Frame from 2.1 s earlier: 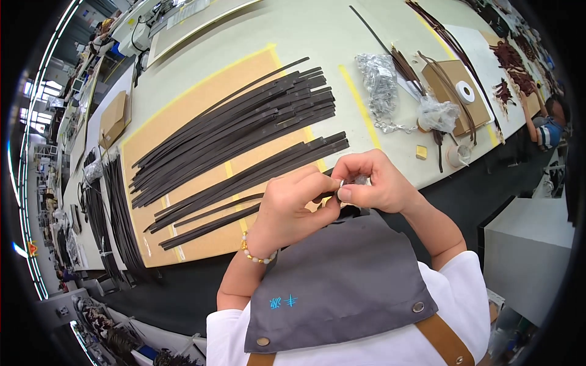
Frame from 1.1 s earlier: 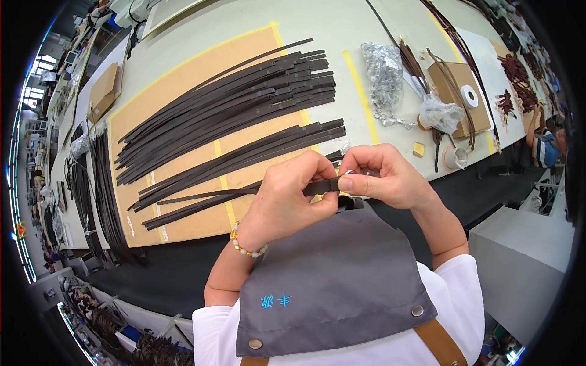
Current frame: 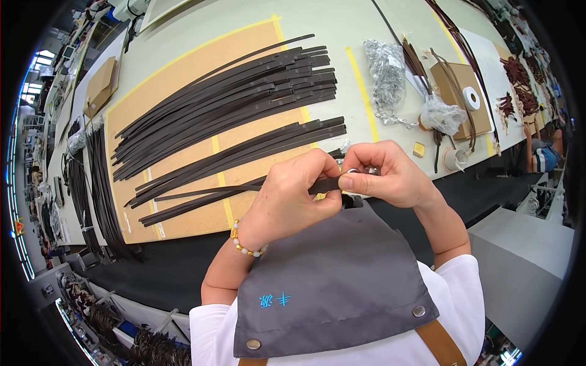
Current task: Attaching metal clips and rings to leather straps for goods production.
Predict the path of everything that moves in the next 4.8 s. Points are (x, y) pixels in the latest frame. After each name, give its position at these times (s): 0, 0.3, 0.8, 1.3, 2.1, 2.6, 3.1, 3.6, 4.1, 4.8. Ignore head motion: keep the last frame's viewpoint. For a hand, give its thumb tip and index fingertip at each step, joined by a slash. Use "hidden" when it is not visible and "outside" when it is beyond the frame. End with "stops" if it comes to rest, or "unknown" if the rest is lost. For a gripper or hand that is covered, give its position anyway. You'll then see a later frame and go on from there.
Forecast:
dark brown leather strap: (252, 188) (252, 186) (253, 186) (255, 184) (257, 186) (252, 184) (250, 181) (262, 179) (260, 180) (255, 185)
silver metal clip with ring: (355, 171) (357, 171) (358, 172) (359, 178) (363, 178) (360, 182) (353, 176) (347, 181) (354, 184) hidden
left hand: (334, 187)/(329, 176) (335, 186)/(330, 176) (338, 189)/(334, 179) (337, 193)/(336, 185) (319, 195)/(338, 168) (323, 190)/(336, 166) (321, 188)/(325, 189) (340, 195)/(330, 197) (334, 197)/(326, 203) (328, 197)/(328, 199)
right hand: (343, 184)/(352, 186) (342, 183)/(350, 185) (342, 184)/(350, 185) (343, 189)/(350, 190) (347, 190)/(351, 187) (341, 193)/(344, 193) (351, 189)/(346, 188) (344, 195)/(349, 189) (344, 200)/(344, 199) (349, 195)/(347, 207)

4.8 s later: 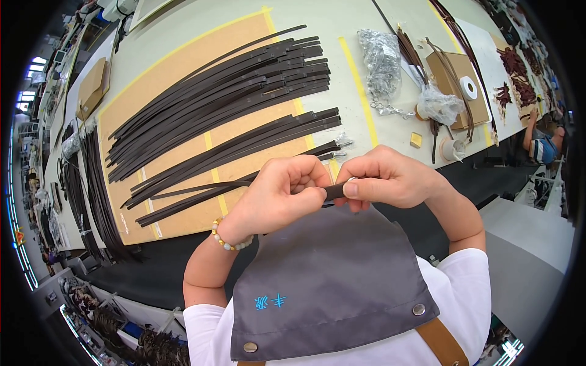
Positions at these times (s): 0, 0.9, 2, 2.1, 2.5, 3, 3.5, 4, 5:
left hand: (323, 194)/(322, 195) (326, 194)/(326, 191) (327, 198)/(328, 189) (327, 198)/(327, 189) (326, 204)/(327, 191) (323, 187)/(326, 191) (318, 188)/(316, 188) (311, 186)/(307, 184) (323, 190)/(321, 182)

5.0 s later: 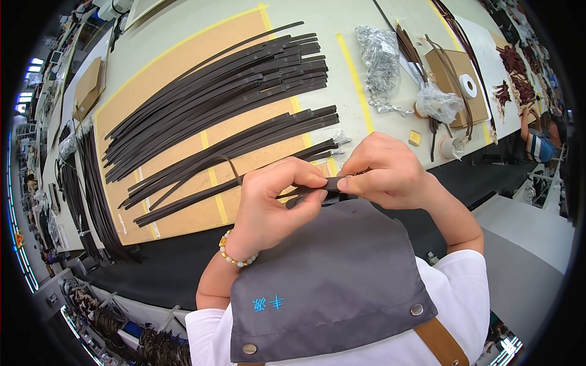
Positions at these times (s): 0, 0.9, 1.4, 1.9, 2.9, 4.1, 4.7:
dark brown leather strap: (238, 178) (241, 194) (242, 193) (246, 205) (255, 186) (252, 198) (250, 206)
silver metal clip with ring: hidden (353, 184) (354, 182) (347, 172) hidden (357, 177) (355, 178)
left hand: (321, 193)/(319, 185) (318, 202)/(311, 171) (320, 199)/(313, 167) (323, 193)/(321, 174) (322, 186)/(326, 176) (333, 200)/(328, 171) (328, 196)/(328, 191)
right hand: (348, 189)/(347, 185) (344, 193)/(345, 178) (343, 193)/(346, 179) (345, 182)/(347, 176) (343, 172)/(342, 183) (354, 192)/(352, 173) (352, 196)/(348, 179)

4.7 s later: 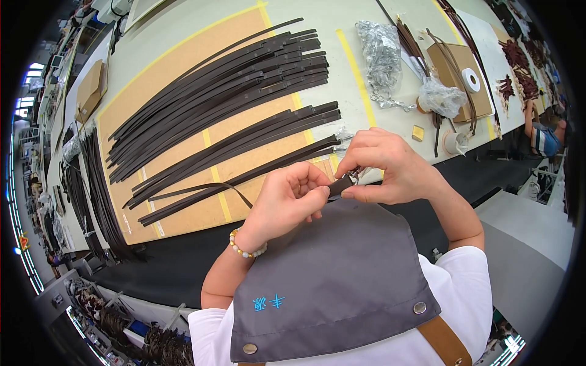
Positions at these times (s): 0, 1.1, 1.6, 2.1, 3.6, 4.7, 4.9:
dark brown leather strap: (249, 204) (249, 203) (258, 179) (254, 175) (254, 170) stops
silver metal clip with ring: (354, 174) (351, 170) (355, 154) (339, 149) stops
dark brown leather strap: hidden hidden hidden hidden (249, 203) (274, 190) (274, 190)
left hand: (328, 192)/(327, 187) (325, 182)/(323, 185) (270, 182)/(269, 173) (257, 169)/(256, 161) (300, 198)/(299, 190) (304, 190)/(304, 183) (305, 190)/(305, 184)
right hand: (352, 193)/(348, 175) (346, 189)/(345, 170) (348, 159)/(350, 152) (339, 138)/(342, 132) (326, 192)/(322, 187) (330, 189)/(330, 179) (330, 188)/(331, 179)

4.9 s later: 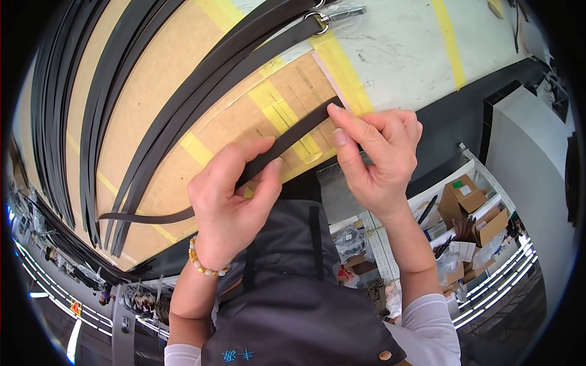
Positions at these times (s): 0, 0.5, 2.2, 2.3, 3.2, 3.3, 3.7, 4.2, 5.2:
left hand: (270, 163)/(264, 146) (282, 152)/(275, 136) (285, 144)/(275, 141) (284, 144)/(274, 141) (284, 146)/(277, 139) (285, 143)/(276, 138) (285, 139)/(278, 135) (284, 139)/(275, 136) (284, 139)/(274, 140)
right hand: (339, 135)/(335, 112) (338, 126)/(334, 110) (336, 121)/(334, 109) (336, 120)/(334, 109) (314, 122)/(335, 115) (315, 120)/(336, 113) (318, 115)/(337, 109) (317, 113)/(340, 103) (319, 113)/(342, 101)

